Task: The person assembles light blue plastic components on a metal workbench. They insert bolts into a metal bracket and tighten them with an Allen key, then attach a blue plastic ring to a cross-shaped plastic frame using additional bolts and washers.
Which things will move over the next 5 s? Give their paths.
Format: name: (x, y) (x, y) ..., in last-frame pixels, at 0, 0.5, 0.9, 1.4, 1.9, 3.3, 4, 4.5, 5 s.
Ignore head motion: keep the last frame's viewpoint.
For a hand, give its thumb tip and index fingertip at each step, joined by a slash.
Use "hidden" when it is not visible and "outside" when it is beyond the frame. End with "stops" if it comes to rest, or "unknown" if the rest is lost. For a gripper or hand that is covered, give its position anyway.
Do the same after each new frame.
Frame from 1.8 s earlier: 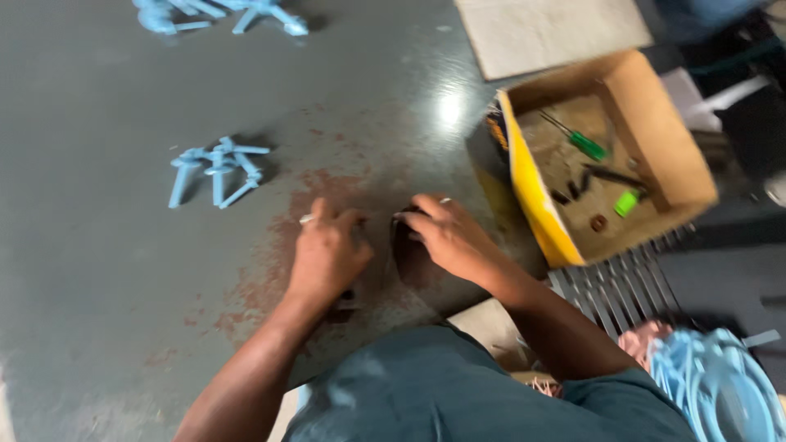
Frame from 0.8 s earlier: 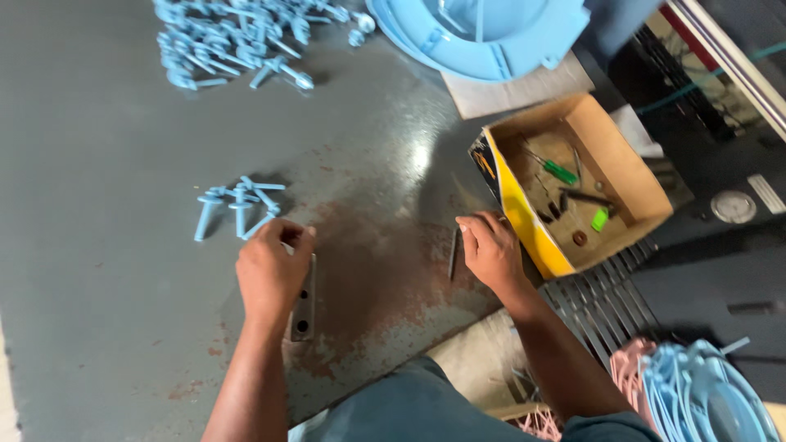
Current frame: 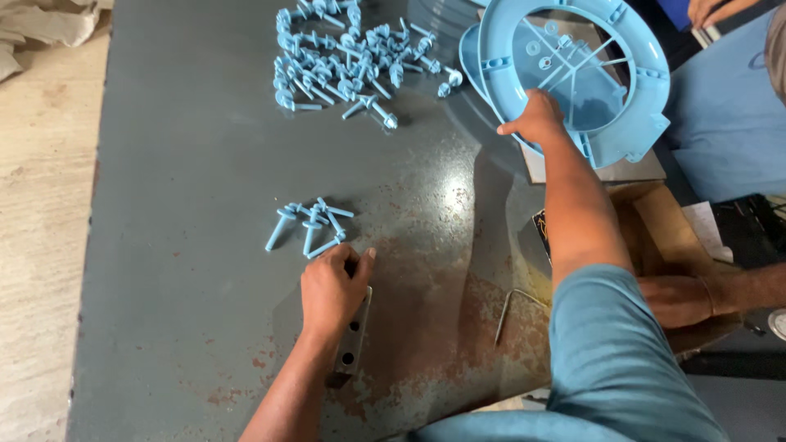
large light blue plastic ring: (575, 76) (560, 209) outside outside outside (577, 114) (694, 244) stops
light blue cross-shaped plastic frame: (571, 64) (556, 217) outside outside outside outside (566, 393) outside outside
light blue plastic washer: hidden hidden hidden hidden hidden hidden hidden (563, 393) (524, 404)
light blue plastic washer: hidden hidden hidden hidden hidden hidden (545, 350) (490, 382) (471, 397)
left hand: (370, 252)/(353, 267) (363, 259)/(355, 219) outside outside outside (518, 75)/(506, 54) (568, 365)/(546, 333) (520, 403)/(503, 387) (497, 403)/(483, 398)
right hand: (499, 133)/(528, 93) (477, 366)/(496, 304) outside outside outside outside (595, 372)/(579, 324) (549, 388)/(535, 374) (502, 387)/(491, 399)

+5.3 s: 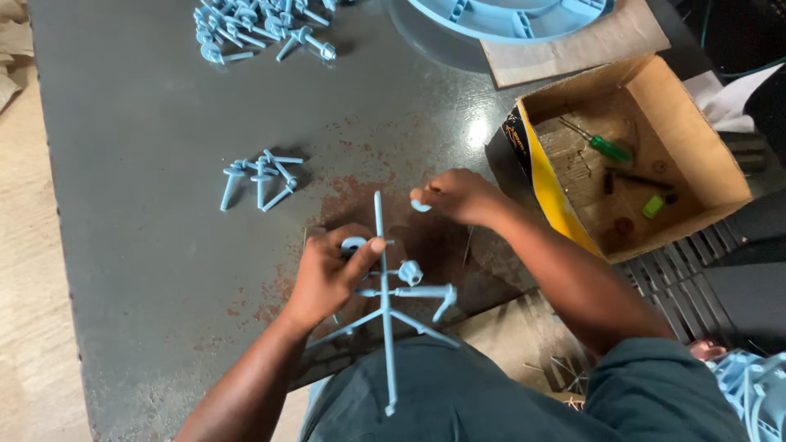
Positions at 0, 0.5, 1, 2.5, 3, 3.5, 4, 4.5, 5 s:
light blue cross-shaped plastic frame: (384, 301) (384, 309) (390, 302) (394, 301) (415, 310) (426, 296) (432, 286) (420, 295) (415, 300)
light blue plastic washer: (421, 204) (391, 207) stops
light blue plastic washer: (354, 244) (374, 240) (386, 278) (376, 262) (368, 248) (362, 235) (356, 223) stops
light blue plastic nut: hidden hidden hidden hidden (386, 288) (399, 272) (405, 261) (404, 267) (403, 272)
left hand: (380, 250)/(375, 258) (391, 238)/(391, 259) (397, 287)/(402, 275) (380, 244)/(375, 269) (379, 255)/(376, 241) (394, 233)/(390, 242) (364, 207)/(361, 205) (413, 253)/(411, 246) (410, 258)/(409, 270)
right hand: (418, 206)/(438, 209) (422, 282)/(413, 276) (406, 285)/(404, 298) (385, 270)/(388, 259) (394, 260)/(387, 260) (406, 256)/(412, 255) (415, 246)/(419, 245) (422, 271)/(424, 259) (410, 281)/(415, 274)

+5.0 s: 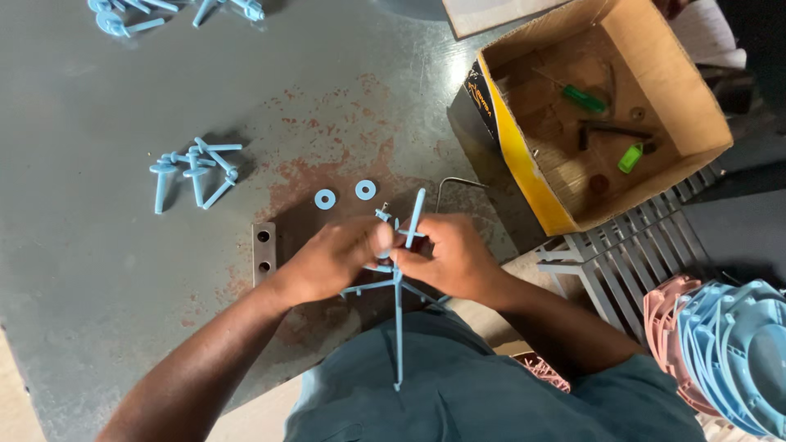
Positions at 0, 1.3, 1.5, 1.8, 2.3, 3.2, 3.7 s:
light blue cross-shaped plastic frame: (399, 276) (408, 294) (412, 274) (409, 269) (426, 267) (401, 273) (405, 251)
light blue plastic nut: (383, 250) (351, 238) (353, 216) (357, 177) stops
light blue L-shaped plastic bolt: hidden hidden hidden (441, 266) (444, 260) (468, 236) (407, 128)
left hand: (390, 234)/(391, 244) (360, 236)/(355, 235) (350, 213)/(341, 208) (402, 254)/(390, 229) (427, 253)/(416, 247) (399, 277)/(391, 263) (381, 259)/(366, 238)
right hand: (392, 256)/(398, 247) (410, 284)/(407, 285) (415, 255)/(414, 244) (423, 277)/(425, 230) (454, 242)/(446, 233) (467, 234)/(471, 240) (393, 254)/(395, 237)

